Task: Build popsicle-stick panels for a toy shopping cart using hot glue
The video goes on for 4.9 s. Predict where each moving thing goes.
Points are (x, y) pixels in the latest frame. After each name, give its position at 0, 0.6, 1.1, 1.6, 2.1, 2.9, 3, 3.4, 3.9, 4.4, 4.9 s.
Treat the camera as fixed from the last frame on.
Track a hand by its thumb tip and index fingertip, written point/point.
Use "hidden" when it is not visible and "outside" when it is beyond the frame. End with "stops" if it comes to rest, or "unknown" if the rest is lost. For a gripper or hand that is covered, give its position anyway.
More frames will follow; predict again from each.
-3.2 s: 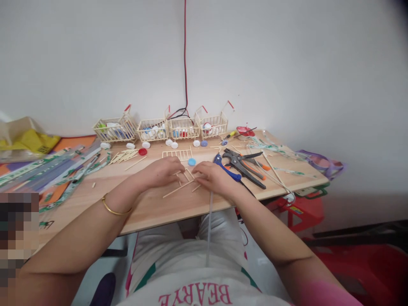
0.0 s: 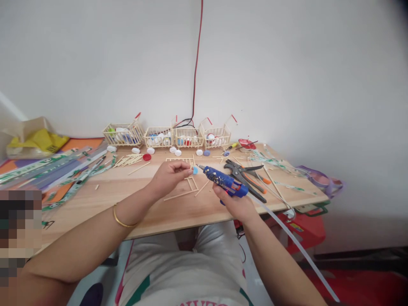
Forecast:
blue hot glue gun: (225, 181) (222, 181) (222, 181) (222, 181) (222, 181) (220, 185) (218, 185) (217, 185) (215, 185) (230, 163) (236, 170)
short wooden stick: (190, 169) (190, 169) (190, 169) (190, 170) (190, 169) (184, 162) (184, 161) (184, 162) (184, 163) (183, 160) (186, 164)
left hand: (194, 172)/(193, 173) (196, 174)/(193, 175) (196, 175)/(194, 176) (196, 175)/(194, 176) (195, 174)/(194, 176) (188, 162)/(185, 166) (187, 161)/(184, 166) (187, 162)/(183, 167) (187, 163)/(182, 168) (185, 161)/(187, 162) (189, 166)/(185, 168)
right hand: (213, 187)/(216, 191) (210, 187)/(214, 189) (211, 187)/(212, 186) (210, 186)/(213, 187) (211, 186)/(213, 189) (207, 193)/(212, 192) (205, 193)/(209, 192) (205, 192)/(207, 190) (203, 191)/(210, 194) (230, 173)/(232, 166) (211, 170)/(210, 172)

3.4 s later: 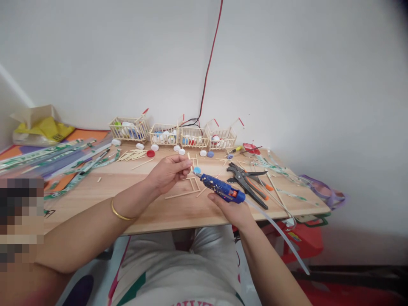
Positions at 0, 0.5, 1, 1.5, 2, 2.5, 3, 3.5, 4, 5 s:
blue hot glue gun: (222, 188) (219, 188) (234, 166) (240, 173) stops
short wooden stick: (190, 162) (190, 162) (189, 160) (192, 163) (193, 168) (197, 177) (197, 180) (279, 200) (270, 208) (247, 201)
left hand: (194, 162)/(188, 167) (194, 162)/(188, 167) (192, 160)/(193, 162) (195, 166)/(190, 167) (196, 170)/(191, 170) (188, 188)/(185, 179) (181, 199)/(181, 187) (235, 241)/(238, 232) (239, 256)/(236, 248) (183, 130)/(200, 155)
right hand: (209, 193)/(211, 192) (207, 192)/(213, 196) (233, 176)/(236, 170) (216, 171)/(215, 173) (195, 171)/(196, 173) (198, 175)/(199, 178) (198, 180)/(200, 184) (274, 206)/(273, 211) (269, 209)/(267, 210) (247, 203)/(244, 202)

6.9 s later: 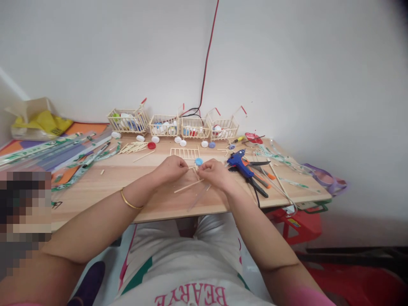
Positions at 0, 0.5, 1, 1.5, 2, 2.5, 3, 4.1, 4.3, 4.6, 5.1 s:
partly built wooden stick frame: (189, 178) (185, 177) (186, 165) (197, 146) (192, 145) (192, 147) (193, 148) (194, 151) (195, 150) (198, 153) (199, 157)
short wooden stick: (196, 171) (204, 166) (197, 159) (216, 142) (207, 142) (201, 146) (199, 148) (200, 151) (202, 150) (204, 154) (204, 161)
left hand: (186, 170)/(185, 176) (184, 170)/(185, 173) (187, 163)/(187, 163) (180, 155)/(187, 140) (196, 153)/(192, 153) (198, 156)/(192, 156) (196, 157)/(193, 157) (197, 160)/(197, 161) (198, 161)/(196, 162) (199, 166)/(196, 167) (199, 171)/(195, 169)
right hand: (199, 174)/(201, 178) (204, 168)/(205, 171) (198, 165)/(200, 167) (215, 142)/(215, 145) (207, 146)/(206, 149) (202, 148)/(201, 151) (200, 149)/(199, 152) (201, 151)/(203, 154) (210, 152)/(217, 151) (218, 150)/(220, 141) (213, 158)/(209, 149)

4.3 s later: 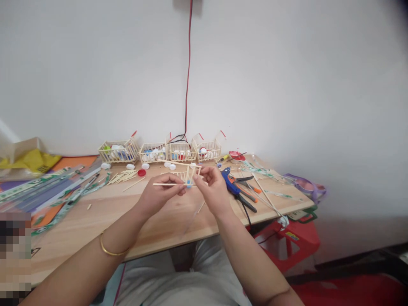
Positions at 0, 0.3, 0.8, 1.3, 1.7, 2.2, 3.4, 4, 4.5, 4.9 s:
partly built wooden stick frame: (182, 175) (185, 179) (186, 182) (185, 184) (185, 184) (186, 185) (184, 182) (184, 178) (188, 178) (183, 187)
short wooden stick: (188, 175) (190, 179) (190, 186) (189, 189) (189, 189) (190, 191) (189, 185) (188, 179) (194, 178) (187, 186)
left hand: (185, 186)/(184, 187) (186, 191)/(184, 191) (186, 195)/(183, 194) (183, 198)/(192, 183) (183, 198)/(192, 182) (183, 199)/(194, 184) (183, 195)/(190, 181) (185, 192)/(181, 184) (169, 180)/(174, 178) (177, 184)/(177, 180)
right hand: (195, 176)/(202, 174) (202, 174)/(203, 165) (197, 182)/(194, 174) (197, 185)/(192, 175) (197, 186)/(192, 175) (196, 187)/(192, 177) (201, 184)/(199, 167) (197, 183)/(200, 170) (205, 178)/(205, 168) (195, 183)/(193, 175)

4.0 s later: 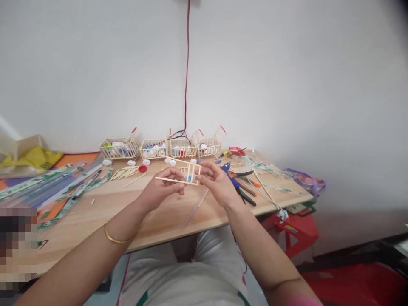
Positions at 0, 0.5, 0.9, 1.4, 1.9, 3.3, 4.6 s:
partly built wooden stick frame: (184, 173) (188, 173) (184, 182) (179, 180) (180, 182) (184, 179) (183, 194)
left hand: (186, 186)/(182, 179) (170, 175)/(174, 173) (177, 178)/(177, 175) (180, 177)/(175, 180) (183, 179)/(178, 183) (181, 177)/(179, 179) (182, 184)/(184, 186)
right hand: (197, 178)/(200, 165) (204, 173)/(205, 163) (195, 178)/(194, 170) (192, 175)/(192, 169) (189, 175)/(187, 174) (198, 177)/(197, 175) (187, 186)/(188, 188)

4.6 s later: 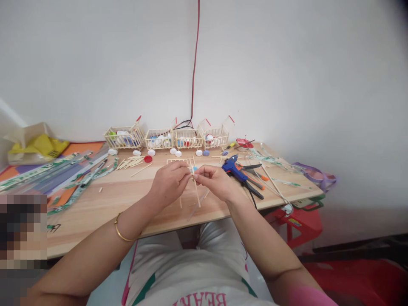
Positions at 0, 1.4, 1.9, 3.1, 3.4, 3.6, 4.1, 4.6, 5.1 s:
partly built wooden stick frame: (190, 185) (188, 175) (191, 173) (195, 167) (187, 173) (179, 181) (173, 187) (191, 198) (193, 187)
short wooden stick: hidden (190, 170) (193, 168) (201, 164) (192, 171) (186, 176) (177, 185) (194, 193) hidden
left hand: (189, 175)/(191, 177) (186, 171)/(183, 175) (185, 170)/(187, 169) (171, 156)/(164, 160) (164, 148)/(163, 162) (167, 151)/(171, 153) (176, 161)/(174, 157) (181, 166)/(181, 166) (178, 160)/(180, 166)
right hand: (194, 177)/(194, 179) (198, 173)/(201, 176) (202, 170)/(203, 172) (208, 169)/(212, 172) (198, 175)/(203, 178) (190, 179)/(196, 183) (187, 190)/(187, 192) (202, 187)/(198, 182) (197, 173)/(197, 169)

